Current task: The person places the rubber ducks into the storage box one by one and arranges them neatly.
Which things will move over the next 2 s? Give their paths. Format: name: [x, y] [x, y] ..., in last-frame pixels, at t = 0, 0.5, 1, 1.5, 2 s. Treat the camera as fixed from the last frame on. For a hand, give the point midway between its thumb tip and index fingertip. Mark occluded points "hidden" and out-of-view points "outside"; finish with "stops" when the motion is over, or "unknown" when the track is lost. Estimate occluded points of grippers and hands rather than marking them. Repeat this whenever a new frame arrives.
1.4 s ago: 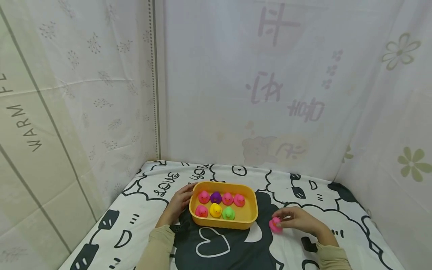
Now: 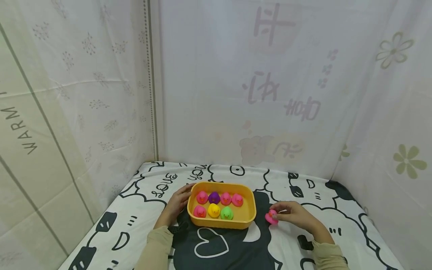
pink rubber duck: [272, 217] [263, 201] [246, 199] [239, 209] [240, 213]
right hand: [267, 214] [259, 199] [241, 198] [233, 208] [234, 213]

